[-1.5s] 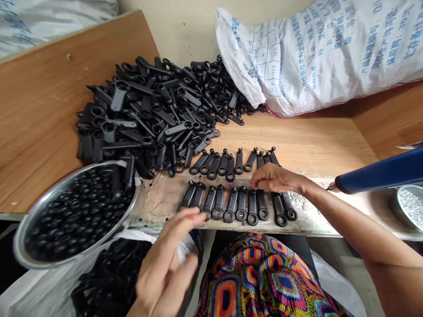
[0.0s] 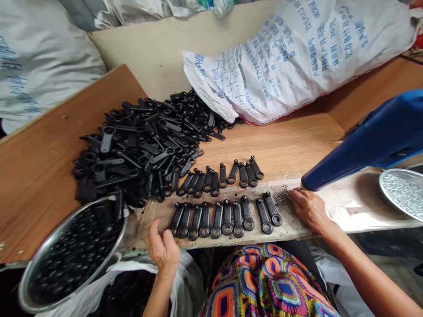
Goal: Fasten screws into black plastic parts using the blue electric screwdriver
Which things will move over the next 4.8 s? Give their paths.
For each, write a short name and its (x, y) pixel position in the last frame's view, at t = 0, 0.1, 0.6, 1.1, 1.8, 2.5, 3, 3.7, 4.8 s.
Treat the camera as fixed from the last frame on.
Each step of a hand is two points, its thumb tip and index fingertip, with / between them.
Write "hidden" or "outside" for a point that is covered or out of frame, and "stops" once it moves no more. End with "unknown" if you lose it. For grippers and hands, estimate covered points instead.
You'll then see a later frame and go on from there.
handful of small screws: (287, 195) (292, 199) (218, 222) (82, 265) (69, 250) (60, 255) (58, 260) (56, 265) hidden
left hand: (148, 232)/(139, 220) (145, 234)/(137, 221) (196, 225)/(214, 221) (153, 224)/(163, 214) (123, 233)/(134, 219) (130, 230)/(145, 214) (131, 233)/(146, 218) (99, 244)/(129, 216) (127, 234)/(142, 220)
right hand: (271, 198)/(269, 199) (273, 197)/(270, 198) (208, 261)/(205, 266) (172, 218)/(167, 222) (182, 206)/(184, 208) (180, 206)/(182, 207) (145, 259)/(144, 259) (170, 205)/(171, 211) (144, 254)/(142, 259)

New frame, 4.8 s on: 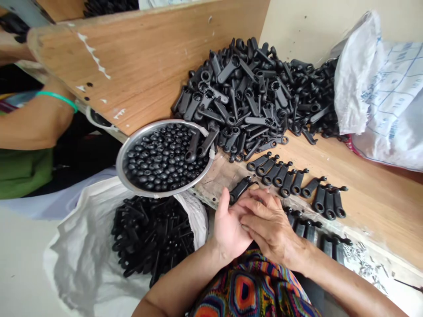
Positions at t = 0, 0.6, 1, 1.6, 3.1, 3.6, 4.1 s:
left hand: (209, 191)/(239, 192) (218, 201)/(220, 190) (226, 205)/(226, 198) (245, 240)/(258, 235) (291, 302)/(325, 292) (293, 282)/(324, 281) (293, 280)/(328, 278)
right hand: (230, 227)/(222, 227) (247, 184)/(247, 189) (239, 183)/(239, 187) (328, 264)/(327, 258) unknown

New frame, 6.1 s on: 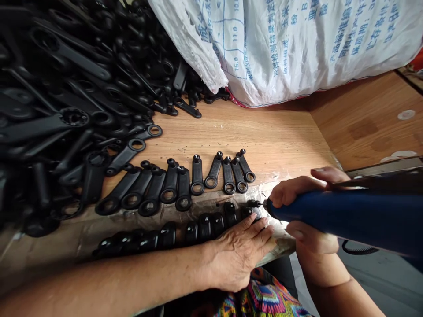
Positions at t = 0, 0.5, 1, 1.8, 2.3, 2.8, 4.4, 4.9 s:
blue electric screwdriver: (357, 214) (359, 214) (355, 213) (353, 228) (336, 182) (340, 185) (317, 205) (315, 205)
left hand: (238, 270)/(258, 242) (236, 273)/(258, 243) (235, 273)/(256, 244) (234, 277)/(259, 250) (234, 279)/(257, 245) (235, 278)/(256, 244) (232, 275)/(254, 252) (232, 276)/(254, 253)
right hand: (270, 230)/(300, 177) (328, 253)/(367, 171) (296, 252)/(330, 176) (261, 284)/(291, 176) (261, 236)/(286, 152) (258, 244)/(283, 161) (247, 281)/(273, 171) (237, 281)/(261, 177)

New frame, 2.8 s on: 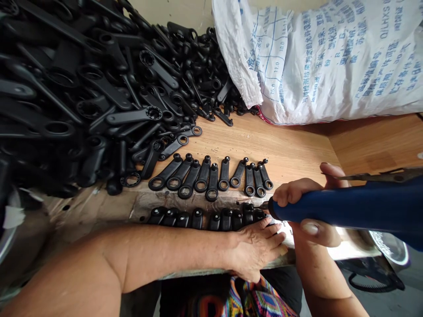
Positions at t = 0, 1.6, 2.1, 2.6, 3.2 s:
blue electric screwdriver: (354, 207) (311, 217) (306, 219) (300, 221) (300, 206)
left hand: (245, 275)/(267, 249) (243, 271)/(266, 255) (242, 272)/(265, 256) (244, 274)/(250, 268) (244, 277)/(266, 252)
right hand: (288, 227)/(315, 171) (283, 246)/(307, 176) (273, 248)/(298, 179) (247, 245)/(275, 194) (276, 230)/(312, 165)

